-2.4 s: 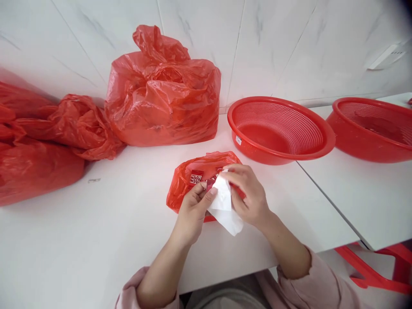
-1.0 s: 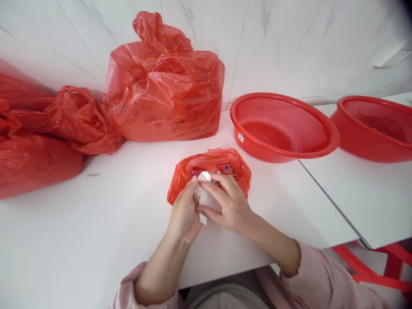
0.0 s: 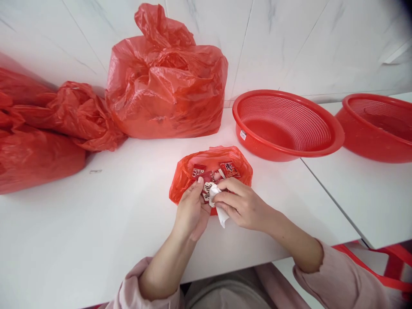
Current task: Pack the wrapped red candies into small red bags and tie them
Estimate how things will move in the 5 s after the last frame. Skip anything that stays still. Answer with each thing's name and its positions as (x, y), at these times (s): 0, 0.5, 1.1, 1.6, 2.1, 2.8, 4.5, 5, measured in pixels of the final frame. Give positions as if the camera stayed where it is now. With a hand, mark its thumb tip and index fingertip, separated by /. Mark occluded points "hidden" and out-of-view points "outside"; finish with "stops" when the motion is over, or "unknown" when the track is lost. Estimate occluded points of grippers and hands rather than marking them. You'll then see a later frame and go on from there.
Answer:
white tissue: (218, 203) (208, 194) (211, 181) (233, 177) (241, 180) (216, 190) hidden hidden
dark red candy packet with white label: (207, 188) (200, 185) (200, 179) (206, 185) (190, 183) (202, 183) (199, 207) (224, 207)
left hand: (206, 175)/(213, 175) (198, 173)/(208, 169) (201, 174)/(207, 173) (197, 175)/(206, 168) (187, 174)/(195, 168) (195, 177)/(203, 174) (200, 181)/(206, 190) (228, 182)/(233, 187)
right hand: (220, 201)/(214, 206) (214, 195)/(210, 195) (209, 189)/(210, 192) (231, 174)/(236, 175) (242, 174)/(245, 184) (220, 189)/(220, 194) unknown

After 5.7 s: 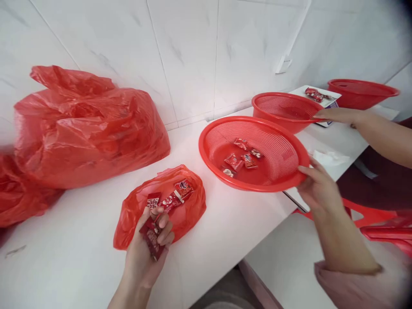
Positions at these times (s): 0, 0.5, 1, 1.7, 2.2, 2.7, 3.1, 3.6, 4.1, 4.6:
white tissue: (330, 158) (330, 158) (330, 158) (330, 158) (330, 158) (330, 158) (315, 158) (300, 160) (167, 209) (204, 186)
dark red candy packet with white label: (153, 236) (149, 223) (141, 210) (149, 208) (153, 207) (162, 209) (160, 218) (165, 214) (159, 217) (161, 216)
red plastic colander basket: (254, 154) (213, 127) stops
left hand: (154, 208)/(160, 214) (129, 205)/(154, 201) (126, 202)/(137, 194) (138, 203)/(145, 192) (141, 204)/(148, 192) (147, 205)/(156, 193) (173, 211)/(158, 201) (174, 209)/(167, 212) (169, 213)/(161, 212) (166, 212)/(160, 210)
right hand: (297, 166)/(306, 156) (195, 198)/(194, 194) (151, 200)/(150, 203) (158, 199)/(164, 205) (163, 194)/(171, 204) (291, 150)/(288, 157) (299, 163)/(303, 159) (293, 160)/(298, 153) (172, 213)/(160, 211) (204, 181)/(207, 177)

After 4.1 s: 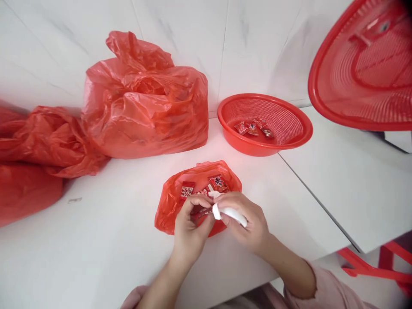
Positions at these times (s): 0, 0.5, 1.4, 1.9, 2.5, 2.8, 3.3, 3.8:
white tissue: (229, 214) (273, 207) (246, 230) (248, 216) (257, 182) stops
dark red candy packet with white label: (203, 212) (209, 211) (217, 214) (222, 214) (213, 202) (188, 198) (202, 228) (202, 228)
small red plastic bag: (196, 194) (196, 194) (196, 194) (196, 194) (196, 194) (196, 194) (202, 206) (201, 216)
left hand: (213, 211)/(208, 208) (218, 212)/(207, 206) (231, 222)/(220, 212) (232, 221)/(219, 207) (207, 199)/(212, 192) (186, 191)/(192, 187) (197, 204)/(198, 207) (176, 252)/(182, 250)
right hand: (221, 214)/(214, 211) (261, 188)/(263, 184) (235, 215)/(230, 212) (238, 202)/(237, 200) (258, 173)/(267, 160) (250, 177)/(246, 170) (227, 203)/(226, 201) (243, 219)/(241, 221)

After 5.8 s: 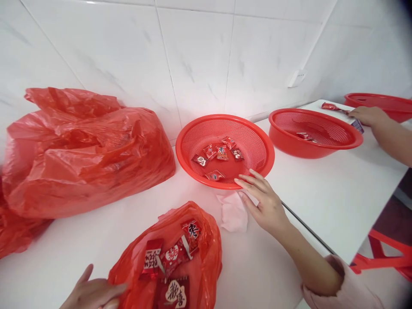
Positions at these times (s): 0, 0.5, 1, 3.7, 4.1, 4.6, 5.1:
small red plastic bag: hidden (163, 285) (163, 285) hidden hidden hidden outside
small red and silver wrapped candy: (237, 154) (235, 154) (223, 152) hidden hidden hidden hidden
right hand: (243, 194)/(234, 181) (229, 148)/(232, 145) (219, 156)/(215, 155) unknown

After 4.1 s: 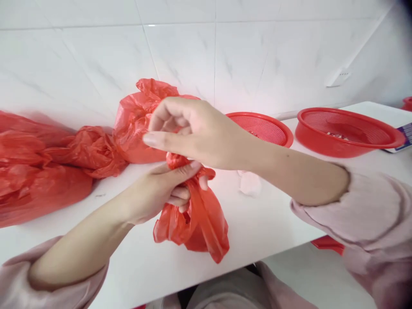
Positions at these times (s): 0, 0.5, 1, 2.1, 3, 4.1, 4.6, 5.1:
small red plastic bag: (193, 215) (188, 198) (202, 205) (201, 207) stops
red plastic colander basket: (346, 132) (346, 132) (346, 132) (346, 132) (346, 132) (346, 132) (343, 130) (379, 84)
red plastic colander basket: (261, 130) (261, 130) (261, 130) (261, 130) (261, 130) (248, 131) (249, 134) (249, 134)
left hand: (202, 162)/(205, 187) (190, 159)/(196, 174) (178, 172)/(194, 165) (186, 185)/(183, 196) (189, 189)/(185, 199) stops
right hand: (143, 149)/(158, 144) (199, 192)/(206, 189) (191, 175)/(184, 175) (203, 184)/(200, 186) (204, 187)/(204, 188) (283, 126)/(285, 125) (352, 130)/(348, 132) (367, 125)/(394, 108)

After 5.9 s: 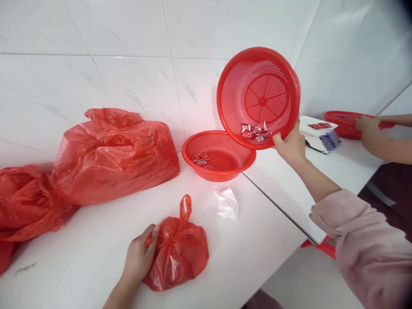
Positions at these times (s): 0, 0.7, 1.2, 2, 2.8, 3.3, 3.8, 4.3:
small red plastic bag: (176, 252) (177, 253) (175, 253) (175, 253) (176, 256) (182, 254) (178, 274) (185, 280)
red plastic colander basket: hidden (257, 97) (284, 141) (282, 144) stops
left hand: (159, 227)/(155, 244) (160, 227)/(156, 243) (160, 227)/(155, 243) (153, 227)/(148, 248) (136, 267)/(148, 276) (132, 295)/(149, 295) (172, 249)/(177, 238) (176, 243)/(178, 244)

